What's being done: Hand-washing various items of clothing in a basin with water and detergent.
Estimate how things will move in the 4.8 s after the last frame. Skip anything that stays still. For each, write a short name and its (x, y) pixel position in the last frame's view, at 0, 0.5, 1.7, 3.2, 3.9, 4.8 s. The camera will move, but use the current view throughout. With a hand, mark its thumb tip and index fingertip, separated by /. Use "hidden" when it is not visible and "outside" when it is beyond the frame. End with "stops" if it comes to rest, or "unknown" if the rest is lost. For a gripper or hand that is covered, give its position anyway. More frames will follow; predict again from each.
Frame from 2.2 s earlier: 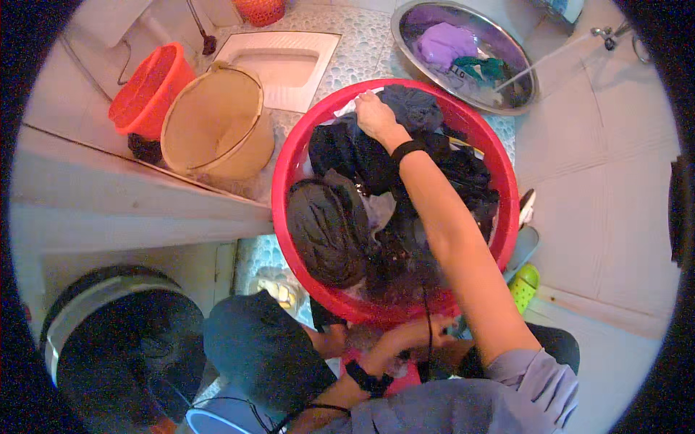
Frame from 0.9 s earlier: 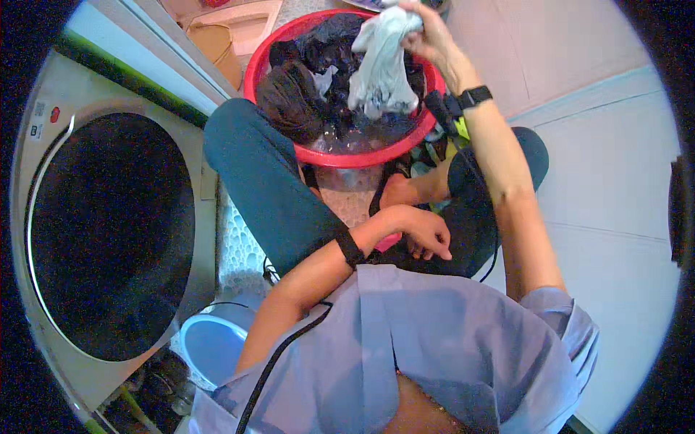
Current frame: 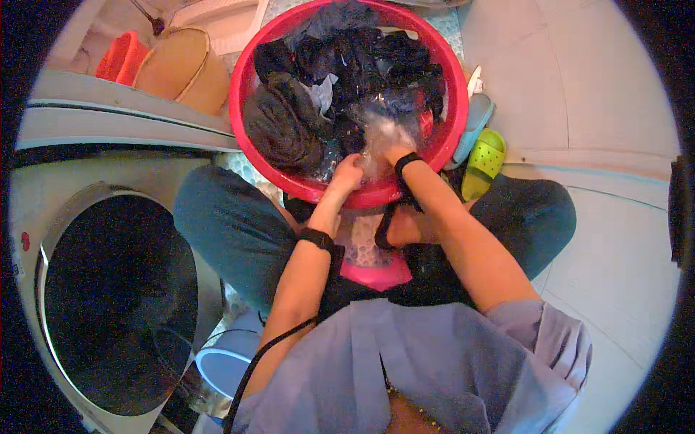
white printed garment: (382, 135) (370, 152) (372, 154) (373, 140) (348, 150) (360, 117)
left hand: (365, 166)/(361, 157) (342, 126)/(378, 132) (373, 176)/(361, 161) (362, 125)/(374, 127) (337, 115)/(349, 119) (284, 87)/(302, 83)
right hand: (374, 152)/(378, 140) (370, 159)/(366, 157) (378, 167)/(375, 155) (373, 126)/(364, 125) (342, 145)/(347, 139) (421, 87)/(421, 78)

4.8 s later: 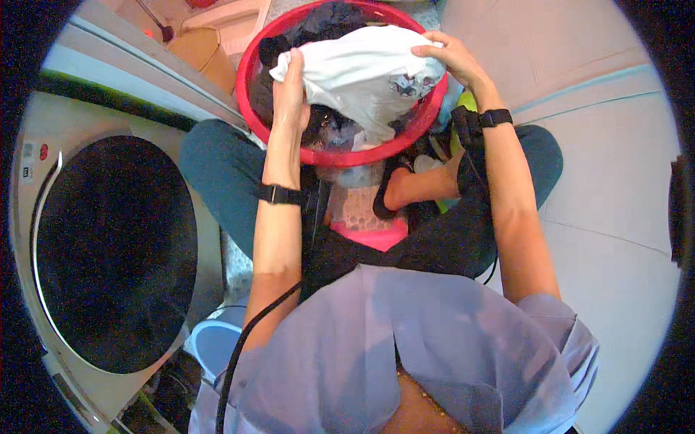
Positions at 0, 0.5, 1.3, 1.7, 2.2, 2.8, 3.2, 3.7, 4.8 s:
white printed garment: (364, 78) (353, 64) (334, 90) (363, 92) (368, 102) (371, 105) (370, 114) (357, 134) (376, 111)
left hand: (295, 52)/(311, 50) (292, 36)/(302, 32) (287, 33)/(302, 36) (329, 89)/(318, 80) (329, 69)/(349, 70) (345, 57)/(362, 61) (298, 66)/(308, 66) (317, 63)/(326, 64) (367, 90)/(370, 90)
right hand: (416, 51)/(416, 45) (414, 29)/(416, 32) (381, 96)/(380, 83) (411, 47)/(410, 42) (382, 58)/(383, 56) (364, 75)/(362, 56) (382, 93)/(372, 82) (368, 145)/(368, 135) (378, 87)/(386, 89)

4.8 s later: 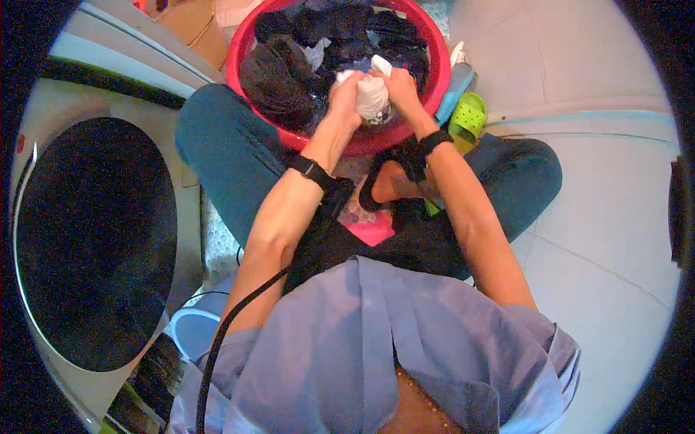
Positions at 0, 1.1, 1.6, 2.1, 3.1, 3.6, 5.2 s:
white printed garment: (369, 95) (364, 142) (368, 94) (386, 101) (396, 83) (390, 73) (395, 119)
left hand: (363, 72)/(367, 72) (348, 82)/(363, 91) (362, 107)/(344, 89) (370, 137)/(364, 134) (348, 67)/(389, 79) (352, 56)/(386, 63) (413, 140)/(395, 120)
right hand: (374, 72)/(382, 76) (349, 94)/(358, 103) (411, 74)/(416, 68) (372, 132)/(370, 111) (421, 89)/(415, 79) (423, 48)/(415, 42) (386, 108)/(399, 97)

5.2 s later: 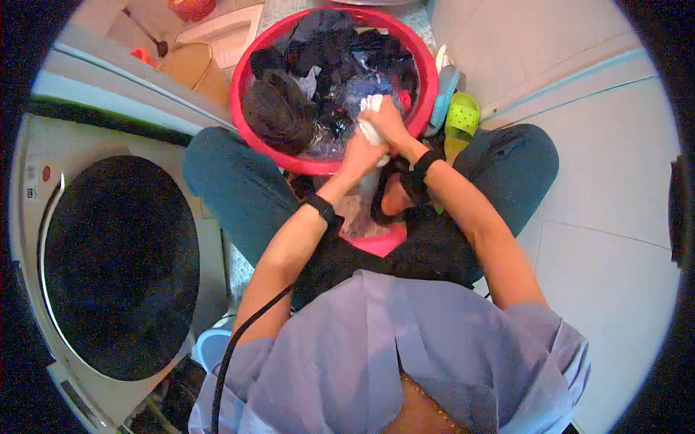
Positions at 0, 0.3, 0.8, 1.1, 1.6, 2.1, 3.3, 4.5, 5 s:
white printed garment: (371, 125) (383, 118) (394, 106) (377, 111) (372, 128) (356, 126) hidden hidden hidden
small red and white sock: (404, 99) (404, 99) (404, 99) (404, 99) (404, 99) (404, 99) (404, 99) (379, 106) (342, 120)
left hand: (390, 144)/(372, 126) (371, 106)/(399, 109) (370, 97)/(403, 105) (394, 128)/(385, 113) (385, 145)/(364, 130) (346, 107)/(327, 99) (366, 128)/(369, 123) (352, 120)/(360, 119) (339, 105)/(353, 103)
right hand: (361, 115)/(376, 102) (399, 75)/(367, 84) (380, 64)/(377, 69) (353, 86)/(358, 92) (358, 106)/(365, 105) (361, 109)/(349, 111) (381, 90)/(383, 75) (379, 114)/(387, 107) (332, 119)/(341, 123)

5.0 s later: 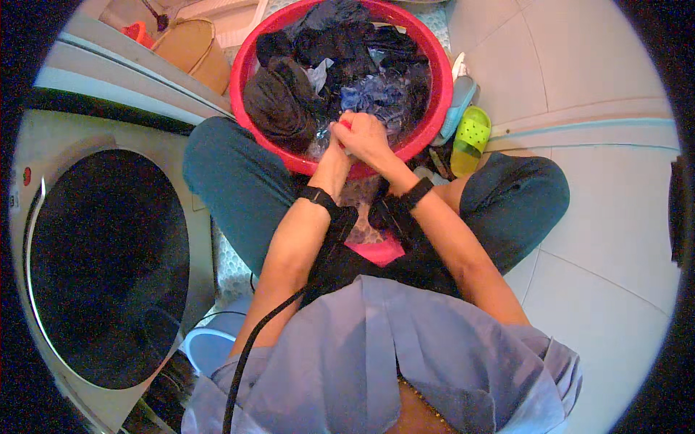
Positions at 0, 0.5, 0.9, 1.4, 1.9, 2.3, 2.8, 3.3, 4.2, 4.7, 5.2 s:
small red and white sock: (346, 124) (375, 120) (370, 127) (354, 129) (375, 108) (372, 98) (370, 116) (383, 109) (368, 119) outside outside
left hand: (346, 110)/(360, 110) (362, 125)/(359, 123) (362, 125)/(356, 127) (342, 109)/(356, 112) (351, 103)/(349, 103) (355, 115)/(357, 115) (369, 108)/(382, 108) (376, 98)/(388, 101) (371, 131)/(351, 116) (415, 251)/(421, 241) (439, 280)/(460, 269)
right hand: (337, 125)/(345, 129) (390, 117)/(397, 108) (379, 144)/(383, 134) (327, 138)/(338, 140) (406, 101)/(412, 99) (392, 130)/(394, 122) (375, 108)/(374, 113) (372, 77)/(358, 78) (369, 125)/(372, 127) (407, 31)/(406, 26) (409, 58)/(407, 60)

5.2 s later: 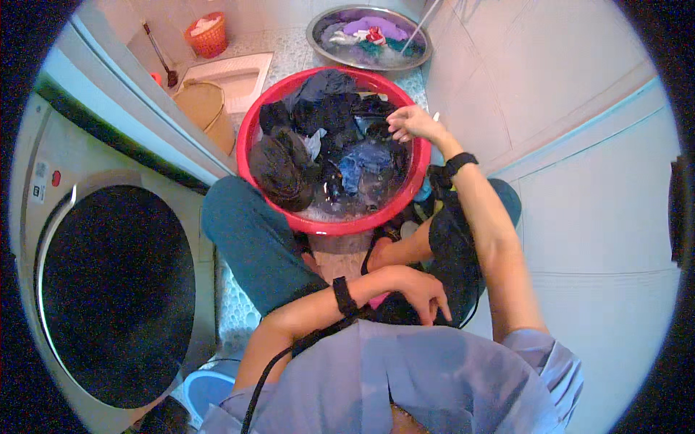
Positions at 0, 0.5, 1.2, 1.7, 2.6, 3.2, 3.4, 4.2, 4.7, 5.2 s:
blue garment: (365, 164) (365, 164) (355, 151) (367, 148) (343, 107) (369, 103) (375, 103) (366, 173) (369, 183) (369, 175)
left hand: (425, 332)/(447, 319) (422, 307)/(423, 292) (447, 339)/(451, 335) (346, 185)/(340, 161) (304, 54)/(302, 49) outside (305, 23)/(302, 21) (359, 222)/(356, 186) (360, 228)/(358, 193) (371, 161)/(338, 111)
right hand: (390, 120)/(389, 123) (384, 93)/(386, 99) (360, 193)/(360, 186) (357, 182)/(357, 179) (358, 143)/(351, 111) outside (398, 26)/(386, 2) (365, 212)/(358, 187) (365, 210)/(360, 196) (367, 136)/(367, 120)

